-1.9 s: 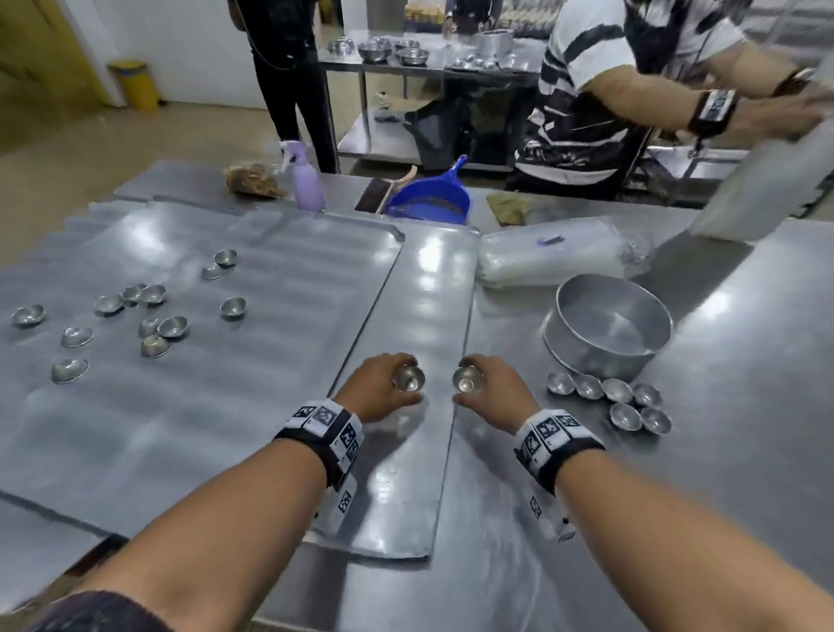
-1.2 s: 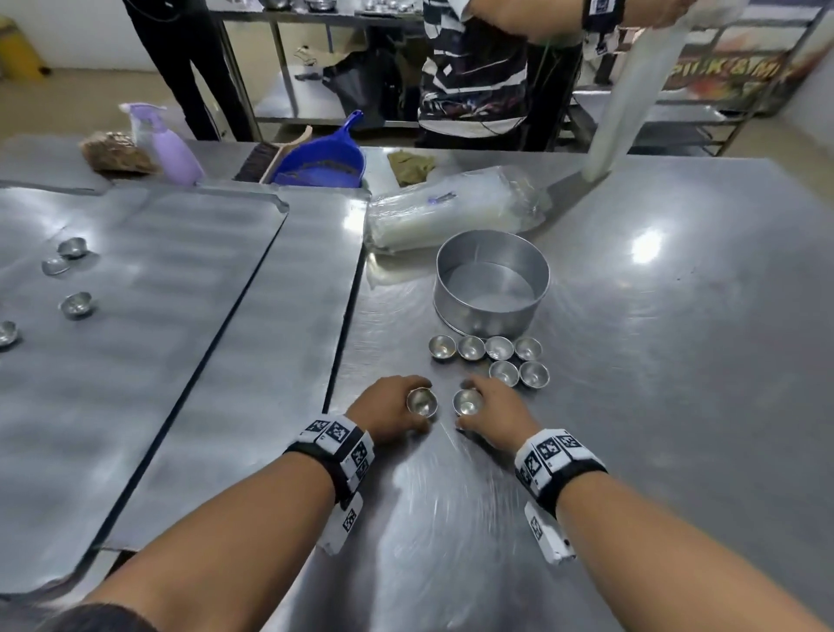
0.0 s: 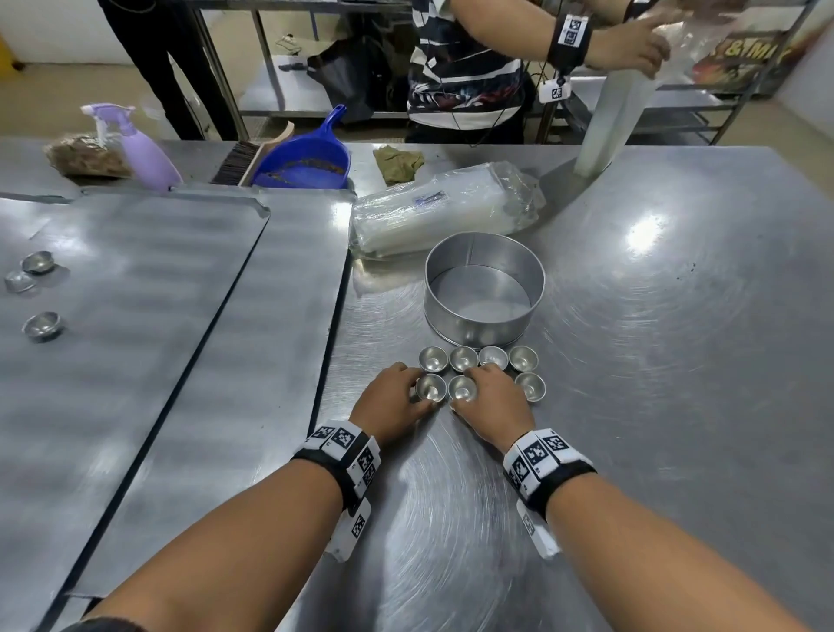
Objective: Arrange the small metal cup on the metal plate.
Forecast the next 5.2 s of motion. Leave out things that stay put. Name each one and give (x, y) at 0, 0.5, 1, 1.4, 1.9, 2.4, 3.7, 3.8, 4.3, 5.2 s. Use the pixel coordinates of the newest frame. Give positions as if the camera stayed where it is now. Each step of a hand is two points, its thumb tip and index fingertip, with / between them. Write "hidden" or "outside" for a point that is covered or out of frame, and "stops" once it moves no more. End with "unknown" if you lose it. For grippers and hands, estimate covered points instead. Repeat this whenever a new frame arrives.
small metal cup: outside outside outside outside outside outside outside (29, 404) (234, 402) (478, 450)
small metal cup: (42, 326) (42, 326) (42, 326) (42, 326) (42, 326) (33, 348) (71, 383) (96, 385) (285, 399) (524, 453)
left hand: (436, 398)/(430, 387) (438, 397)/(432, 383) (328, 391)/(319, 371) (39, 437)/(40, 424) outside outside (17, 419)/(5, 396) (52, 414)/(42, 388) (255, 416)/(250, 386) (484, 466)/(482, 438)
right hand: (456, 398)/(463, 379) (457, 395)/(466, 376) (347, 377)/(363, 360) (85, 420)/(110, 399) (12, 371)/(30, 338) (31, 366)/(43, 358) (70, 401)/(80, 370) (97, 399)/(104, 372) (279, 417)/(289, 381) (507, 467)/(514, 427)

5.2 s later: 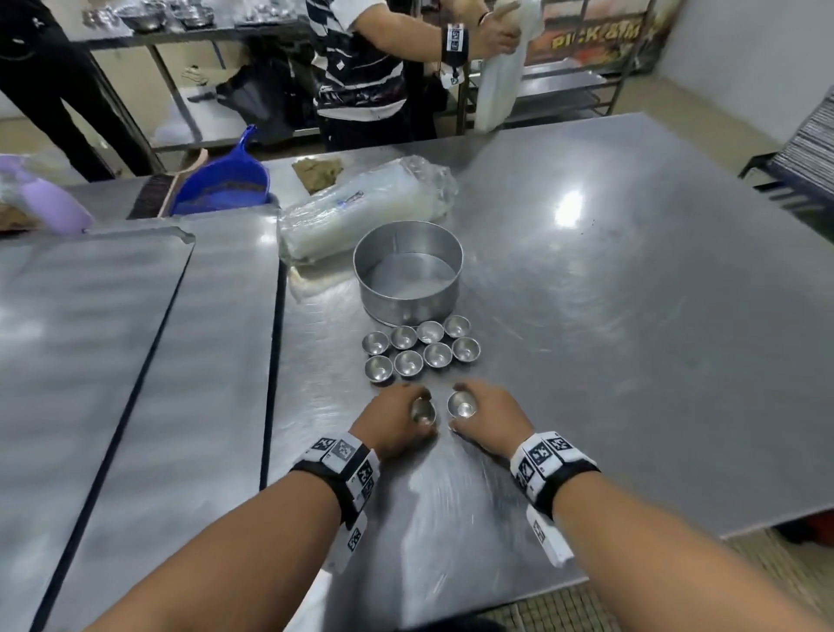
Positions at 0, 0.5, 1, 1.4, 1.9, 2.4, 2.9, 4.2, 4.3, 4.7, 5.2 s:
small metal cup: (422, 410) (446, 386) stops
small metal cup: (463, 404) (476, 379) (478, 376) (476, 374) (463, 377) stops
small metal cup: outside outside outside outside outside outside outside outside outside outside (61, 430)
small metal cup: outside outside outside outside outside outside outside outside outside outside (133, 410)
left hand: (432, 425)/(428, 402) (466, 392)/(453, 380) (457, 389)/(445, 388) (457, 388)/(443, 390) (416, 386)/(404, 375) (93, 443)/(80, 438) outside outside outside outside (70, 444)/(71, 412)
right hand: (453, 422)/(455, 387) (470, 395)/(473, 368) (472, 388)/(473, 367) (472, 384)/(472, 367) (441, 363)/(448, 349) (143, 412)/(165, 390) outside outside outside outside (104, 438)/(122, 397)

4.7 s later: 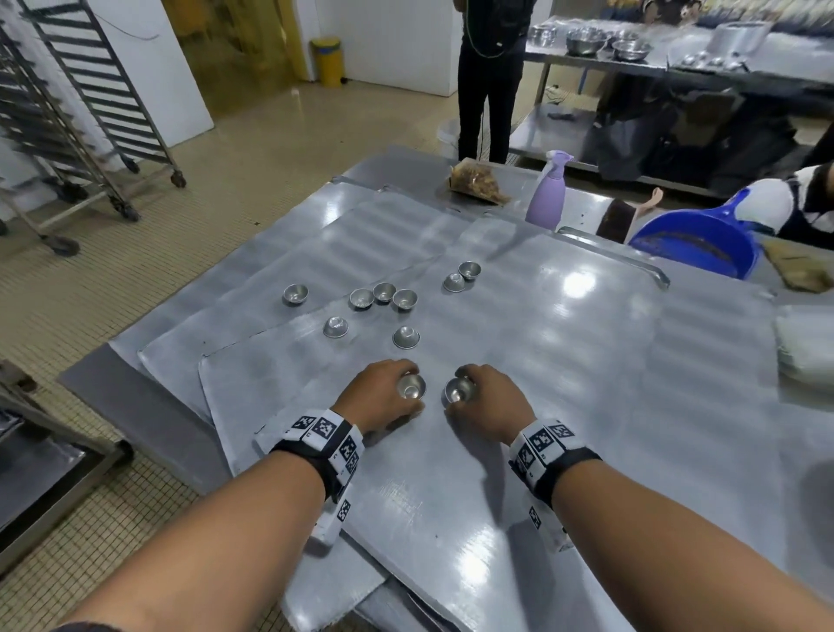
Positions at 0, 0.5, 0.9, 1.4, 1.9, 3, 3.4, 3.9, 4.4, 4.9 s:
small metal cup: (410, 386) (607, 445) outside outside outside outside outside stops
small metal cup: (459, 390) (660, 463) outside outside outside outside outside stops
left hand: (422, 404)/(416, 372) (625, 470)/(616, 431) outside outside outside outside outside (673, 507)/(637, 476) (374, 410)/(362, 399) (331, 337)/(331, 317)
right hand: (449, 404)/(454, 381) (645, 480)/(656, 444) outside outside outside outside outside (725, 495)/(715, 466) (433, 396)/(440, 380) (403, 337)/(409, 316)

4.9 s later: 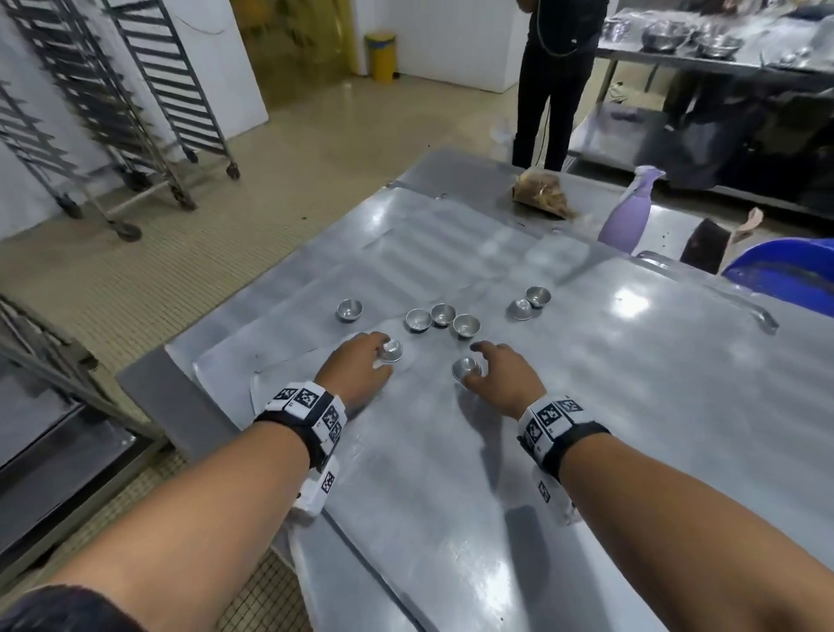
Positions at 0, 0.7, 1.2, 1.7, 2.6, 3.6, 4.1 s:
small metal cup: (390, 349) (393, 352) (379, 359) (380, 362) (484, 378) outside outside
small metal cup: (465, 367) (469, 362) (472, 372) (472, 374) (554, 405) outside outside
left hand: (390, 367)/(390, 342) (396, 360)/(389, 350) (387, 378)/(377, 358) (387, 377)/(383, 352) (489, 396)/(490, 368) outside outside
right hand: (468, 372)/(473, 347) (463, 371)/(471, 350) (456, 382)/(468, 353) (460, 387)/(471, 356) (536, 416)/(544, 393) outside outside

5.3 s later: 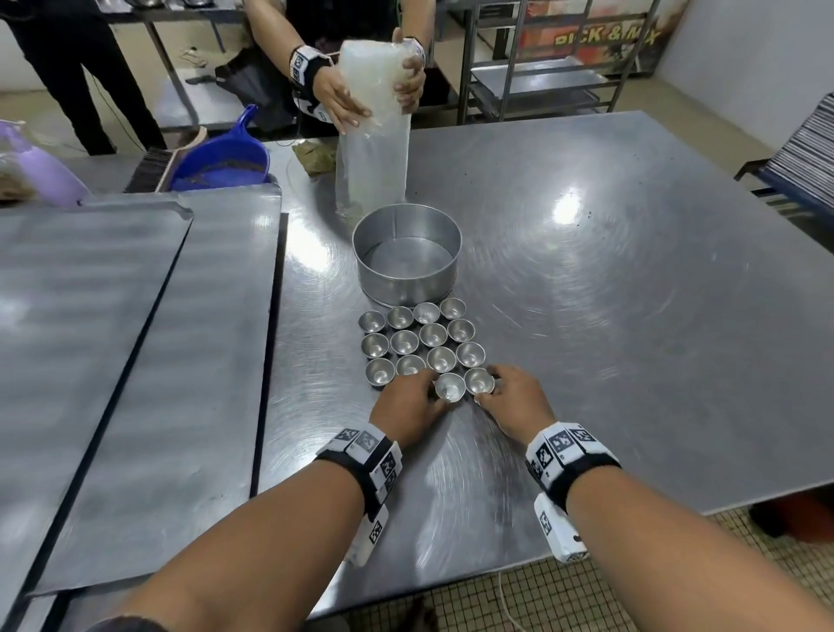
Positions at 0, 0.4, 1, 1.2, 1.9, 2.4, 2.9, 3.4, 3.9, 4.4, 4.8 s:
small metal cup: outside outside outside outside outside outside outside outside outside outside (23, 429)
left hand: (454, 393)/(445, 380) (448, 395)/(441, 381) (225, 384)/(218, 372) (57, 429)/(56, 416) outside outside outside outside outside outside outside
right hand: (480, 391)/(481, 378) (476, 389)/(481, 372) (248, 354)/(264, 340) (84, 391)/(106, 374) outside outside outside outside outside outside (27, 443)/(62, 394)

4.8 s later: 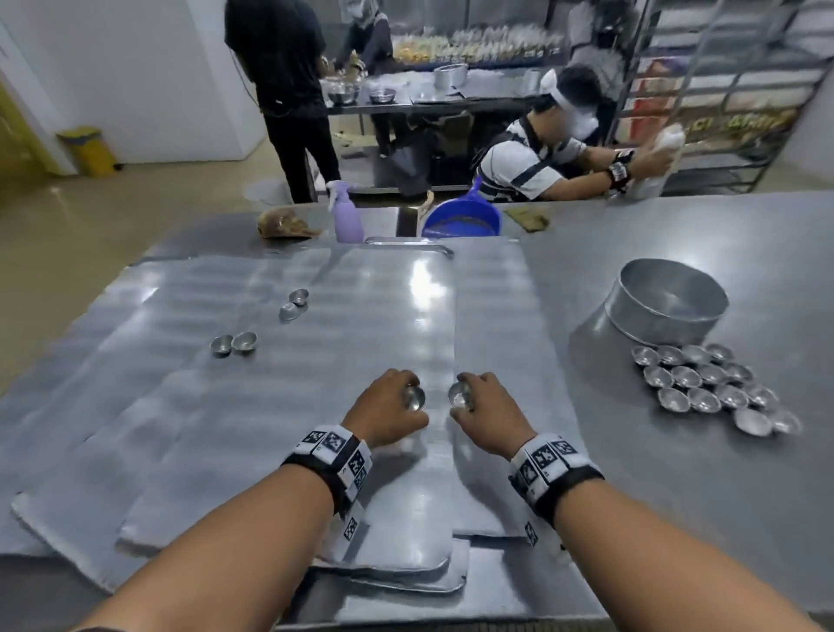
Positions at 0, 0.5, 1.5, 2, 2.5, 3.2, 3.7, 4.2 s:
small metal cup: (413, 397) (605, 421) (682, 433) (687, 429) (685, 430) (683, 420) (683, 420) hidden
small metal cup: (460, 396) (673, 438) (741, 440) (749, 434) (766, 431) (767, 432) (768, 432) hidden
left hand: (423, 415)/(418, 384) (619, 442)/(612, 412) (701, 448)/(691, 425) (713, 444)/(697, 408) (714, 442)/(689, 428) (703, 429)/(666, 404) (500, 451)/(471, 441) (239, 512)/(219, 499)
right hand: (452, 409)/(458, 376) (655, 452)/(660, 419) (716, 453)/(715, 425) (716, 450)/(709, 417) (732, 444)/(716, 415) (718, 411)/(708, 399) (498, 419)/(492, 410) (276, 469)/(289, 451)

